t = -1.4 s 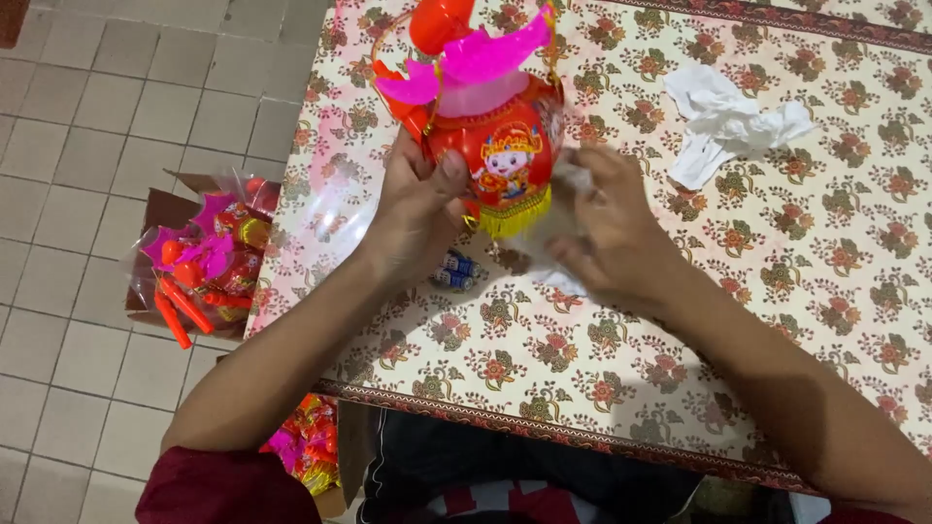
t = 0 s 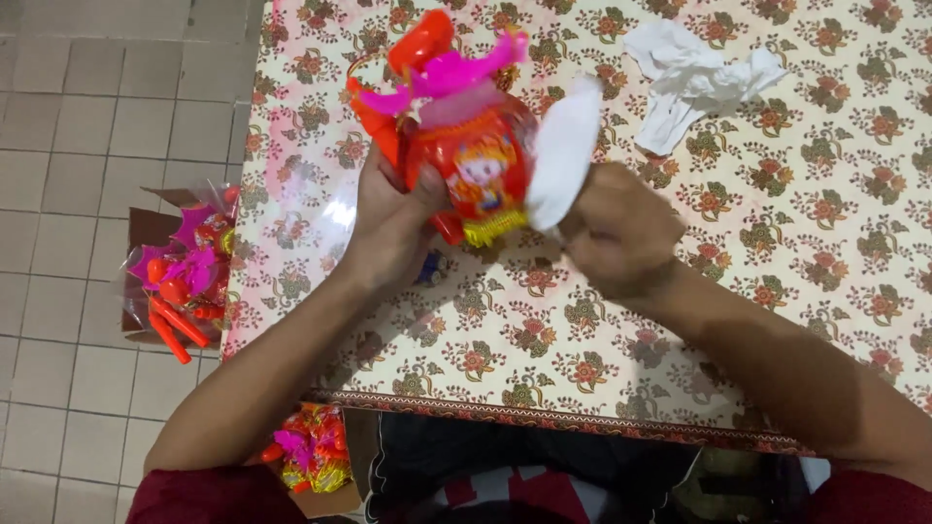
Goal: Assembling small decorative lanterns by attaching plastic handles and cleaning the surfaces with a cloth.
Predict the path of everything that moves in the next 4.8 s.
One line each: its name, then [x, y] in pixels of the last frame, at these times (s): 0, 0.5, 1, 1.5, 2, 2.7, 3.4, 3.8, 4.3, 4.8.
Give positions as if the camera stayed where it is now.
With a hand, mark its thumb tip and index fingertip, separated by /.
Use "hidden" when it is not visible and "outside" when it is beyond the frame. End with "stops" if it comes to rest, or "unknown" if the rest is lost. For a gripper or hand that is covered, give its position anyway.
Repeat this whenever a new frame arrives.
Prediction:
red lantern with pink roof and orange handle: [463, 146] [499, 176] [483, 173] [488, 180] [505, 183] [485, 164] [495, 195] [492, 209] [500, 208] [494, 223]
white cloth: [564, 153] [579, 154] [548, 218] [565, 166] [592, 200] [593, 142] [588, 131] [588, 245] [615, 221] [605, 235]
left hand: [438, 169]/[444, 109] [497, 239]/[469, 145] [482, 250]/[449, 149] [475, 240]/[452, 140] [492, 263]/[455, 148] [470, 225]/[459, 144] [472, 256]/[452, 142] [434, 280]/[452, 142] [461, 266]/[465, 174] [439, 254]/[437, 172]
right hand: [523, 218]/[532, 237] [577, 225]/[567, 187] [540, 252]/[521, 232] [564, 246]/[568, 158] [584, 237]/[556, 170] [572, 223]/[556, 146] [578, 234]/[553, 175] [552, 207]/[538, 179] [550, 285]/[596, 169] [552, 259]/[598, 201]

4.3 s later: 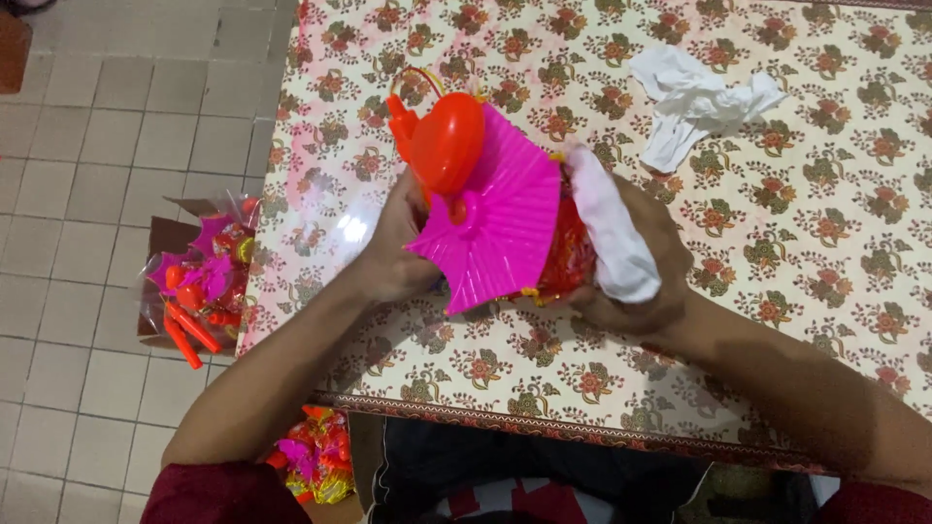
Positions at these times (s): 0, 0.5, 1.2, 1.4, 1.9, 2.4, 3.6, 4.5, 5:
red lantern with pink roof and orange handle: [507, 218] [500, 232] [512, 271] [506, 270] [489, 223] [507, 186] [490, 152] [486, 138] [475, 128]
white cloth: [615, 230] [606, 244] [564, 213] [578, 213] [598, 215] [612, 187] [567, 147] [596, 118] [582, 167]
left hand: [468, 273]/[474, 186] [448, 260]/[448, 182] [463, 263]/[441, 214] [454, 271]/[426, 222] [441, 245]/[416, 173] [464, 247]/[439, 190] [445, 177]/[447, 141] [435, 172]/[427, 122] [432, 172]/[418, 121]
right hand: [554, 292]/[598, 182] [556, 269]/[601, 213] [523, 312]/[543, 167] [530, 308]/[568, 149] [538, 243]/[572, 134] [529, 277]/[561, 145] [573, 206]/[572, 141] [556, 217]/[546, 176] [530, 211]/[525, 247]

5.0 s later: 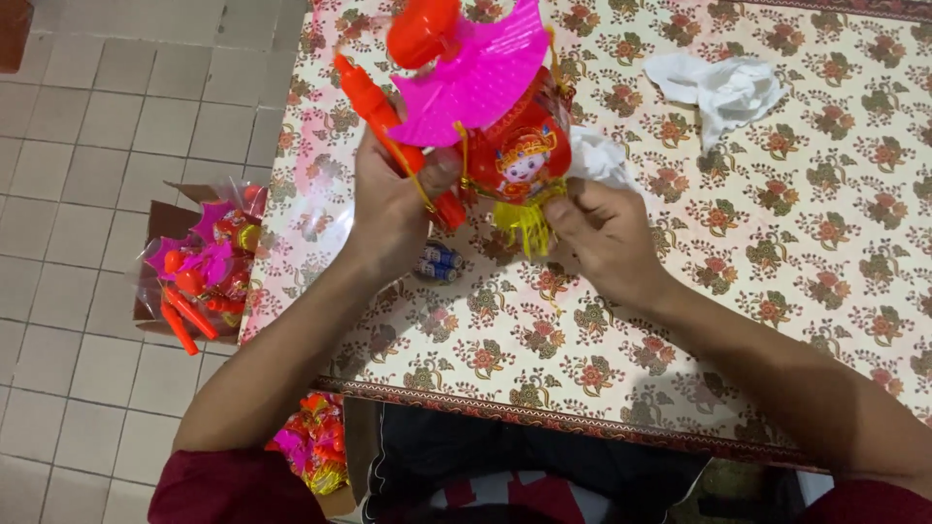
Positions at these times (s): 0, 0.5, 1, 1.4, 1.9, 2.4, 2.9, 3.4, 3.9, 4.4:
red lantern with pink roof and orange handle: [498, 116] [494, 128] [461, 102] [515, 158] [517, 142] [515, 129] [521, 150] [493, 132] [440, 114] [491, 145]
white cloth: [600, 160] [603, 157] [577, 173] [585, 187] [585, 197] [585, 205] [656, 129] [679, 122] [650, 133] [653, 202]
left hand: [456, 157]/[440, 108] [449, 143]/[437, 121] [396, 107]/[390, 116] [446, 139]/[435, 78] [508, 216]/[455, 107] [526, 208]/[441, 92] [512, 206]/[473, 153] [506, 206]/[436, 90] [395, 159]/[392, 88] [463, 216]/[416, 103]
right hand: [548, 201]/[539, 238] [541, 237]/[523, 223] [515, 243]/[516, 254] [550, 225]/[594, 148] [539, 190]/[556, 172] [585, 187]/[590, 194] [596, 200]/[590, 205] [690, 108]/[690, 101] [694, 112]/[692, 99] [535, 208]/[560, 149]

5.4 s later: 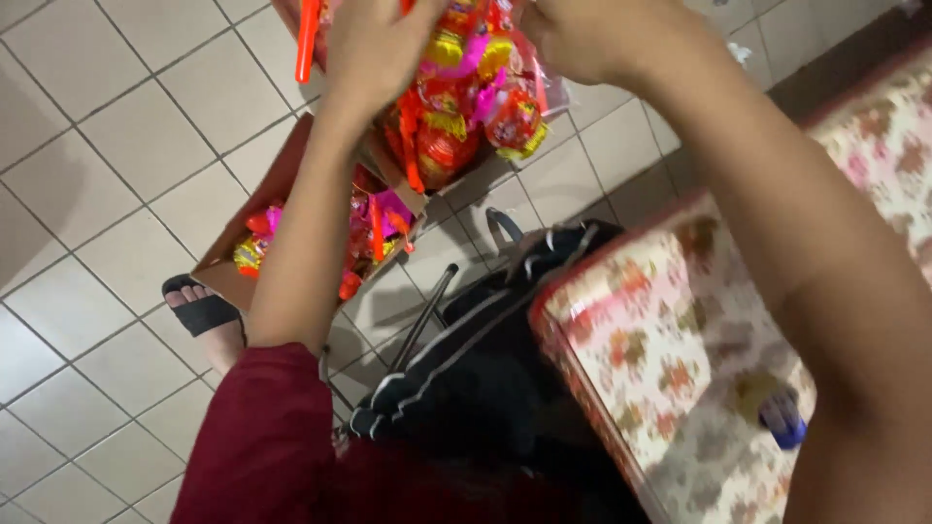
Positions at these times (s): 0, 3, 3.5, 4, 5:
red lantern with pink roof and red tassels: hidden hidden hidden [309, 249] [382, 124]

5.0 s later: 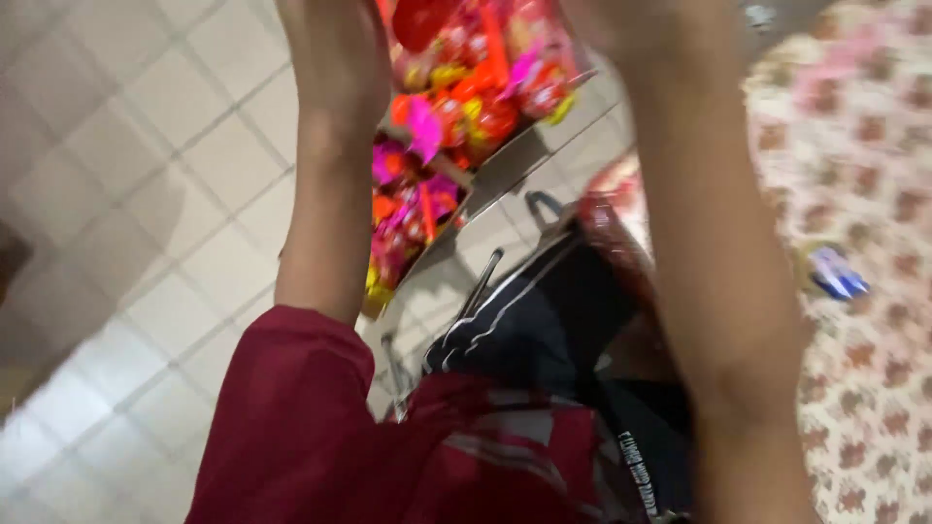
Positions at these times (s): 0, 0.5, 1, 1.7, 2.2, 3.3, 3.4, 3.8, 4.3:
red lantern with pink roof and red tassels: [451, 15] outside outside outside outside outside stops
orange plastic handle tube: hidden outside outside outside outside outside outside [930, 304] outside
left hand: [394, 37]/[437, 24] outside outside [930, 262]/outside [925, 305]/outside outside outside [912, 333]/outside outside

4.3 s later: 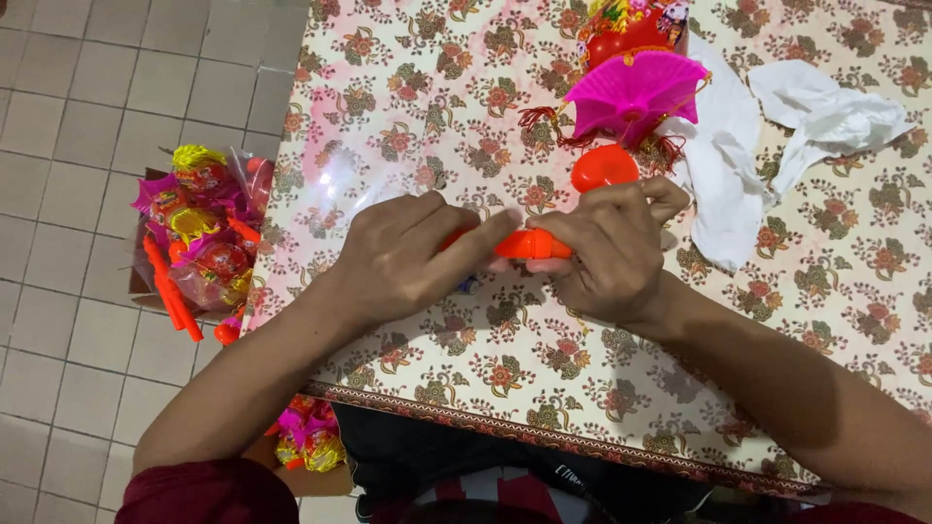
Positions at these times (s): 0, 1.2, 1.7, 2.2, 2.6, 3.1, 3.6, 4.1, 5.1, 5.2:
orange plastic handle tube: [488, 243] [420, 208] [460, 213] [481, 238] [423, 252] [451, 244] [483, 254] [475, 222] [487, 229] [483, 227]
blue and white battery: [456, 263] [456, 263] [500, 249] [525, 250] hidden hidden hidden hidden hidden hidden
blue and white battery: [458, 276] [458, 276] [458, 276] [458, 276] [458, 276] [537, 240] [518, 267] [509, 222] hidden hidden
left hand: [508, 257]/[514, 221] [438, 235]/[452, 192] [479, 226]/[481, 188] [504, 269]/[494, 224] [475, 315]/[441, 250] [483, 319]/[450, 237] [507, 316]/[472, 235] [498, 244]/[479, 207] [498, 235]/[493, 203] [493, 241]/[469, 198]
right hand: [527, 268]/[534, 220] [530, 274]/[528, 266] [515, 251]/[512, 243] [543, 259]/[544, 236] [482, 289]/[495, 264] [510, 289]/[505, 236] [521, 286]/[519, 252] [516, 243]/[542, 235] [516, 253]/[539, 230] [515, 254]/[539, 232]

